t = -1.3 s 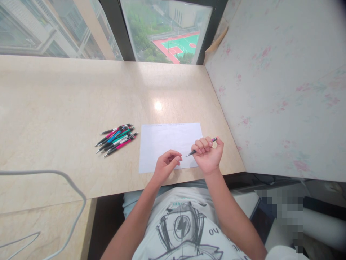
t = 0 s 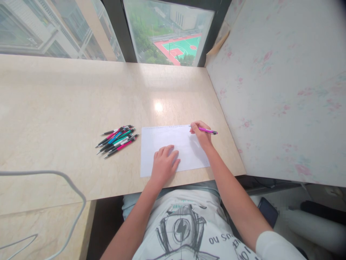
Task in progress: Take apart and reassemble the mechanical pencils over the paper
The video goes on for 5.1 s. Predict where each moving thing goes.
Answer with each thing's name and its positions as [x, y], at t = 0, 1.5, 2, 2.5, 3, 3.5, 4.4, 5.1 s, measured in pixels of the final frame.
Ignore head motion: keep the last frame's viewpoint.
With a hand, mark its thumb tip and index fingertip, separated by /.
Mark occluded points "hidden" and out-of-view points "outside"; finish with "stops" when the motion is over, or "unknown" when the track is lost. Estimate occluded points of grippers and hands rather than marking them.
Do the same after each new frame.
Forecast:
purple mechanical pencil: [204, 130] [198, 125] [204, 126] [211, 139] [211, 141] [212, 141] [201, 125] [199, 126]
right hand: [192, 123]/[191, 128] [188, 121]/[191, 128] [199, 118]/[193, 128] [203, 131]/[198, 139] [204, 133]/[200, 140] [204, 133]/[201, 139] [192, 122]/[194, 129] [190, 122]/[192, 129]

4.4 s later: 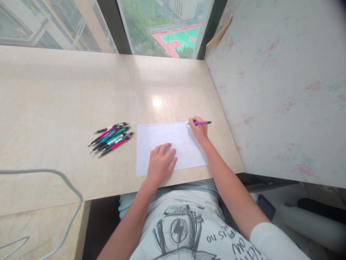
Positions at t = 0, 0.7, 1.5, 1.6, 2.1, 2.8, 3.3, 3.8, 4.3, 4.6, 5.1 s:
purple mechanical pencil: [200, 123] [197, 124] [198, 124] [198, 124] [197, 124] [205, 121] [204, 133] [202, 137] [196, 142] [196, 142] [213, 136]
right hand: [190, 119]/[192, 126] [188, 120]/[190, 126] [188, 119]/[190, 126] [188, 120]/[190, 126] [188, 120]/[190, 126] [198, 113]/[195, 122] [205, 123]/[199, 124] [204, 130]/[202, 131] [195, 136]/[196, 128] [197, 136]/[198, 128] [212, 136]/[212, 129]

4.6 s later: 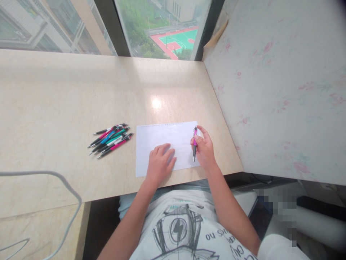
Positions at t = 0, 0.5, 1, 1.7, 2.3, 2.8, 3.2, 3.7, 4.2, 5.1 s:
purple mechanical pencil: [195, 142] [212, 136] [216, 135] [228, 130] stops
left hand: [174, 158]/[175, 153] [173, 158]/[174, 153] [174, 157]/[174, 153] [173, 157]/[174, 152] [172, 158]/[174, 153] [172, 157]/[174, 153] [172, 157]/[174, 153] [172, 157]/[174, 153] [173, 158]/[174, 153] [160, 154]/[162, 147]
right hand: [196, 136]/[197, 128] [211, 136]/[211, 129] [220, 138]/[218, 135] [230, 137]/[229, 136] unknown

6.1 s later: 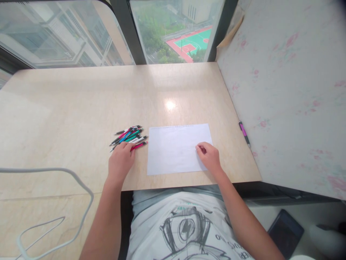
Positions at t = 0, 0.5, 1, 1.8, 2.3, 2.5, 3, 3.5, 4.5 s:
pink mechanical pencil: [137, 147] [158, 147] [172, 151] [174, 157] [179, 161] [176, 158] [173, 154] stops
black pencil grip and tip section: [151, 157] [168, 161] [185, 158] [189, 157] [193, 155] [190, 155] [188, 155] stops
left hand: [133, 150]/[136, 146] [161, 151]/[159, 142] [178, 154]/[172, 150] [176, 158]/[180, 155] [184, 163]/[187, 157] [178, 158]/[182, 156] [173, 153]/[178, 153] stops
right hand: [198, 147]/[197, 150] [213, 138]/[212, 141] [196, 156]/[191, 162] [195, 151]/[193, 164] [198, 150]/[192, 154] [195, 151]/[189, 155] [196, 152]/[192, 159] [190, 157]/[189, 158] [192, 155]/[189, 161]

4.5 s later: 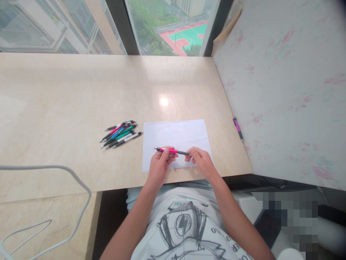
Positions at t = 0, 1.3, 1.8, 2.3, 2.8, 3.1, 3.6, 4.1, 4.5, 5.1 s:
black pencil grip and tip section: [184, 153] [186, 150] [185, 150] [184, 150] [184, 149] [186, 149] [189, 150] [197, 146] [196, 136] [192, 132]
right hand: [189, 150]/[186, 156] [193, 149]/[191, 153] [191, 151]/[190, 149] [190, 151]/[190, 152] [190, 151]/[190, 149] [192, 150]/[191, 149] [196, 151]/[195, 150] [205, 148]/[205, 146] [201, 140]/[200, 139] [194, 136]/[196, 139]

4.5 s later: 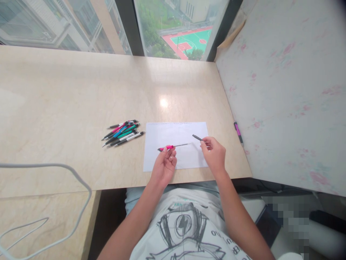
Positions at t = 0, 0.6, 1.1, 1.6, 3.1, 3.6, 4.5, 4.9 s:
pink mechanical pencil: [167, 148] [169, 149] [169, 148] [166, 147] [161, 144] stops
black pencil grip and tip section: [198, 138] [194, 134] [193, 134] [189, 136] [191, 134] [195, 133] stops
right hand: [203, 142]/[202, 141] [195, 138]/[198, 140] [197, 138]/[196, 141] [189, 151]/[186, 152] [194, 139]/[192, 140] [194, 137]/[194, 137] [187, 149]/[185, 150] [183, 155]/[179, 157]

